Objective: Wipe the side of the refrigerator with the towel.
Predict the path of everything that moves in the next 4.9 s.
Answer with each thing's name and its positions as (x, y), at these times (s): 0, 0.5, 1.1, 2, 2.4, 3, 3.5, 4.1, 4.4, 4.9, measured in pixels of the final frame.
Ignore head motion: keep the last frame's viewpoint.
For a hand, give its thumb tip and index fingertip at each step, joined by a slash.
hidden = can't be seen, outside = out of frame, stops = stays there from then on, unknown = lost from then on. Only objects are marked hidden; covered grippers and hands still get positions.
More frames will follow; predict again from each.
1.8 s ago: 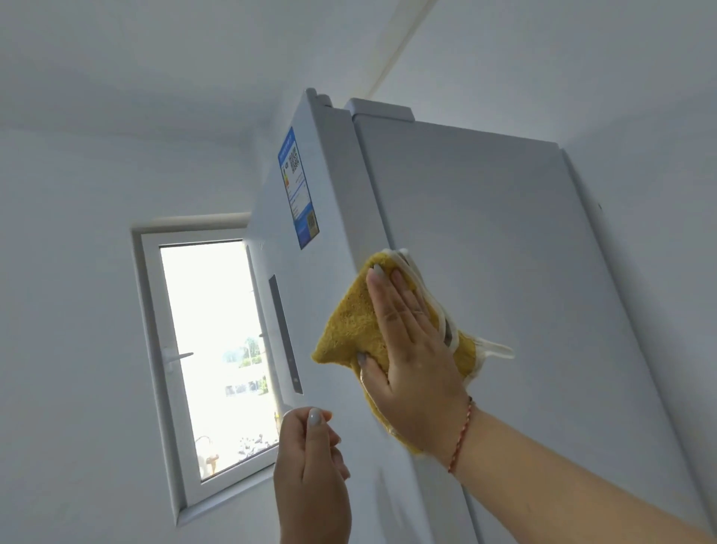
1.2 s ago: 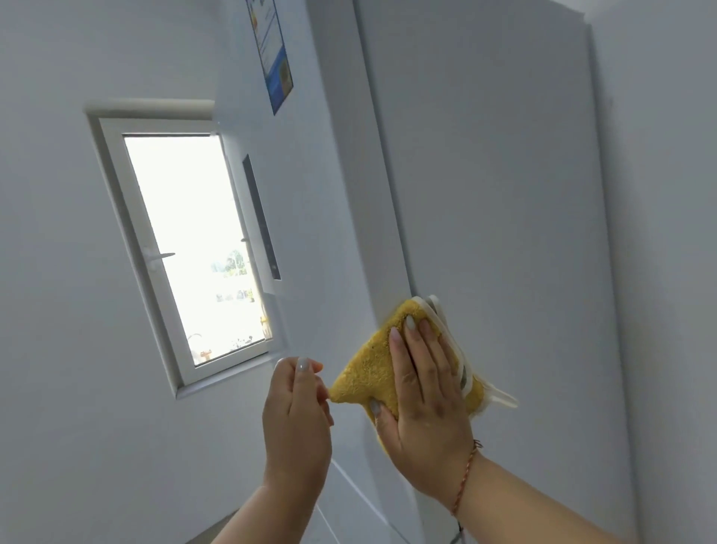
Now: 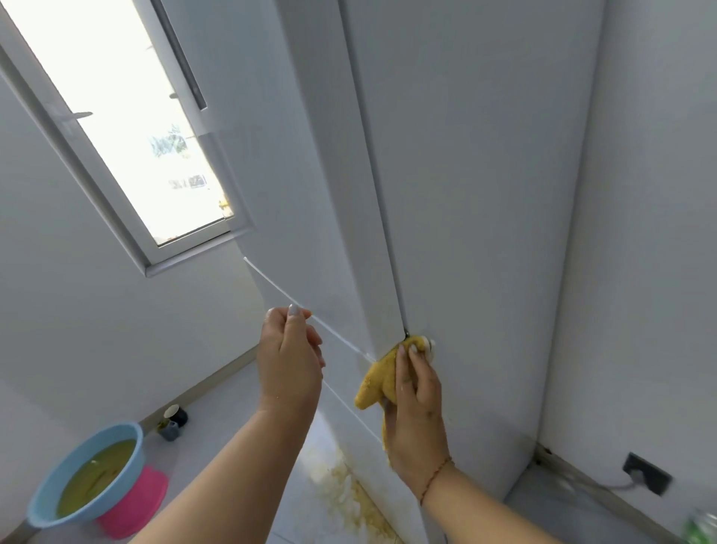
yellow towel with white trim: (392, 376) (440, 418) (393, 363) (409, 445) (400, 423) (415, 472) (429, 528) (430, 509) (436, 543) outside
left hand: (290, 312)/(311, 316) (297, 328)/(318, 333) (320, 372)/(338, 374) (350, 446)/(366, 453) (352, 458)/(366, 467) (360, 489)/(373, 493) (376, 522)/(385, 524) (382, 520)/(390, 526) outside outside
right hand: (384, 391)/(402, 343) (444, 397)/(442, 368) (378, 380)/(414, 339) (395, 455)/(425, 428) (386, 435)/(414, 404) (404, 481)/(430, 458) (422, 534)/(443, 516) (414, 514)/(439, 499) outside/(442, 529) outside

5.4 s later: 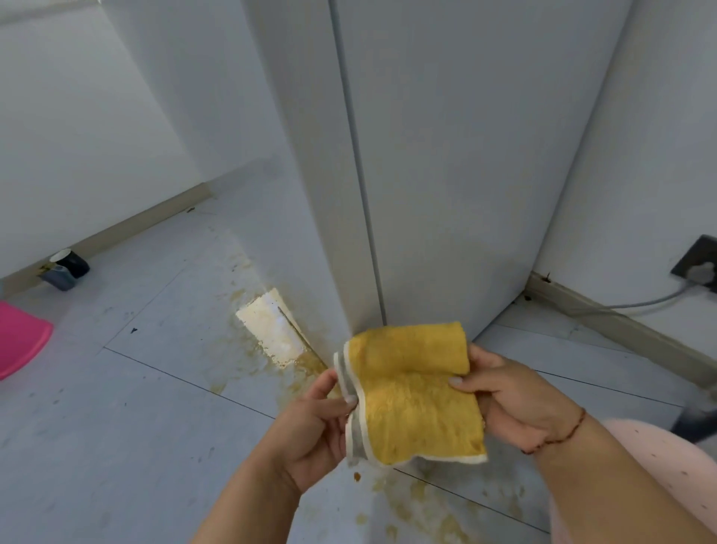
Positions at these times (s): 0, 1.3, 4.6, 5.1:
yellow towel with white trim: (411, 395) (316, 119) (353, 344) (314, 198)
left hand: (361, 408)/(375, 372) (274, 286)/(288, 288) (309, 339)/(335, 358) (222, 252)/(263, 274)
right hand: (439, 378)/(423, 355) (296, 144)/(338, 84) (370, 322)/(358, 330) (331, 177)/(318, 171)

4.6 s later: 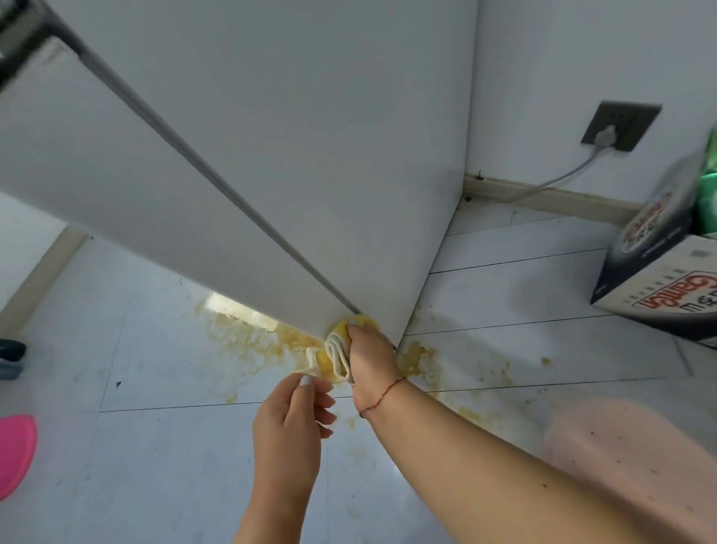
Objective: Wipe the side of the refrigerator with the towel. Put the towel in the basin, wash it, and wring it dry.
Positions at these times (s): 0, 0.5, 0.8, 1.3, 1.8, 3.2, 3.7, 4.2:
yellow towel with white trim: (339, 348) (251, 305) (185, 186) hidden hidden hidden outside outside
left hand: (303, 383)/(333, 391) (196, 422)/(248, 432) (49, 486)/(136, 506) unknown
right hand: (346, 323)/(338, 330) (256, 268)/(240, 271) (292, 71)/(140, 122) unknown

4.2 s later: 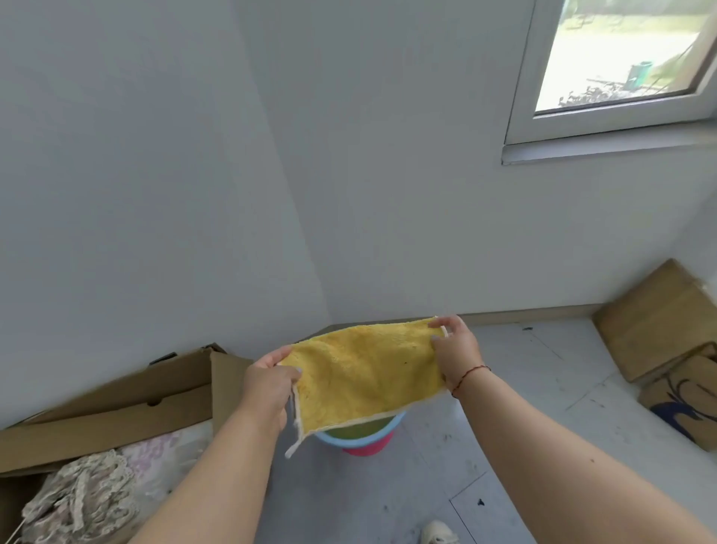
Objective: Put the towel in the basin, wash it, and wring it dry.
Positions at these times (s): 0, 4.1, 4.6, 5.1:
yellow towel with white trim: (364, 374) (328, 387) (345, 384) (345, 384)
right hand: (440, 342)/(427, 327) (317, 383)/(327, 389) (359, 374)/(375, 378) (346, 385)/(341, 382)

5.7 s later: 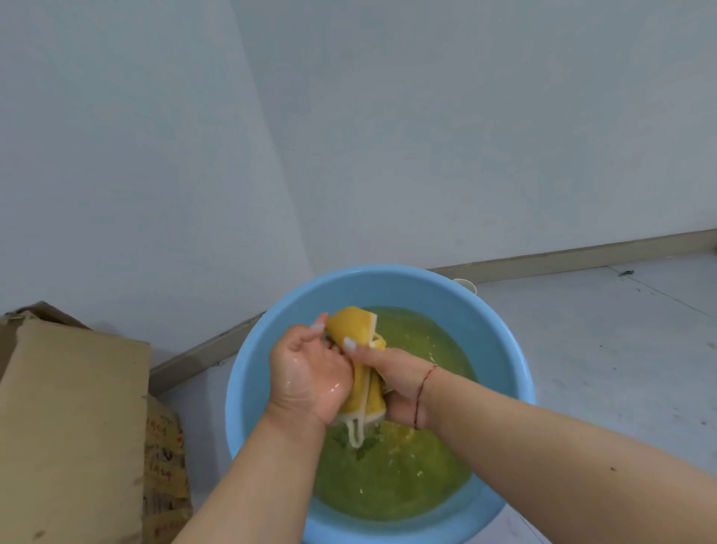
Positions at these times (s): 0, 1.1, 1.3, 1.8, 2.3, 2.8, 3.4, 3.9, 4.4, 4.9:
yellow towel with white trim: (360, 368) (370, 400) (366, 372) (364, 356) (385, 354) (381, 322) (380, 325) (379, 369) (376, 323) (432, 309)
left hand: (329, 330)/(343, 303) (387, 432)/(367, 427) (377, 355)/(384, 397) (335, 267)/(382, 270) (387, 311)/(383, 326) (362, 242)/(371, 267) (402, 278)/(385, 278) (376, 337)/(385, 339) (370, 290)/(364, 296) (439, 309)/(424, 285)
right hand: (332, 356)/(323, 366) (385, 373)/(366, 366) (383, 366)/(376, 344) unknown

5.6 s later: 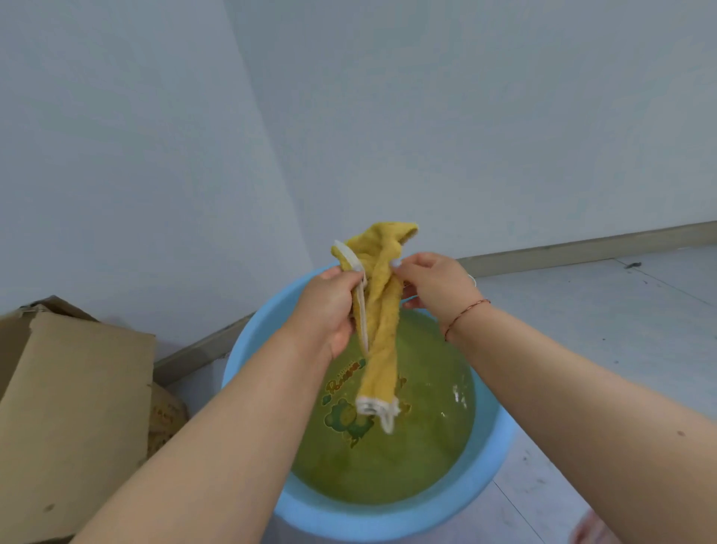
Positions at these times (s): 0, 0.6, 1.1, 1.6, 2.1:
yellow towel with white trim: (379, 303) (388, 302) (381, 298) (441, 270) (450, 304)
left hand: (362, 274)/(377, 271) (359, 273)/(354, 266) (330, 260)/(334, 240) (392, 217)/(384, 233) (354, 261)/(354, 262)
right hand: (389, 264)/(391, 276) (433, 245)/(429, 254) (413, 284)/(409, 259) (461, 232)/(442, 240) (460, 335)/(449, 314)

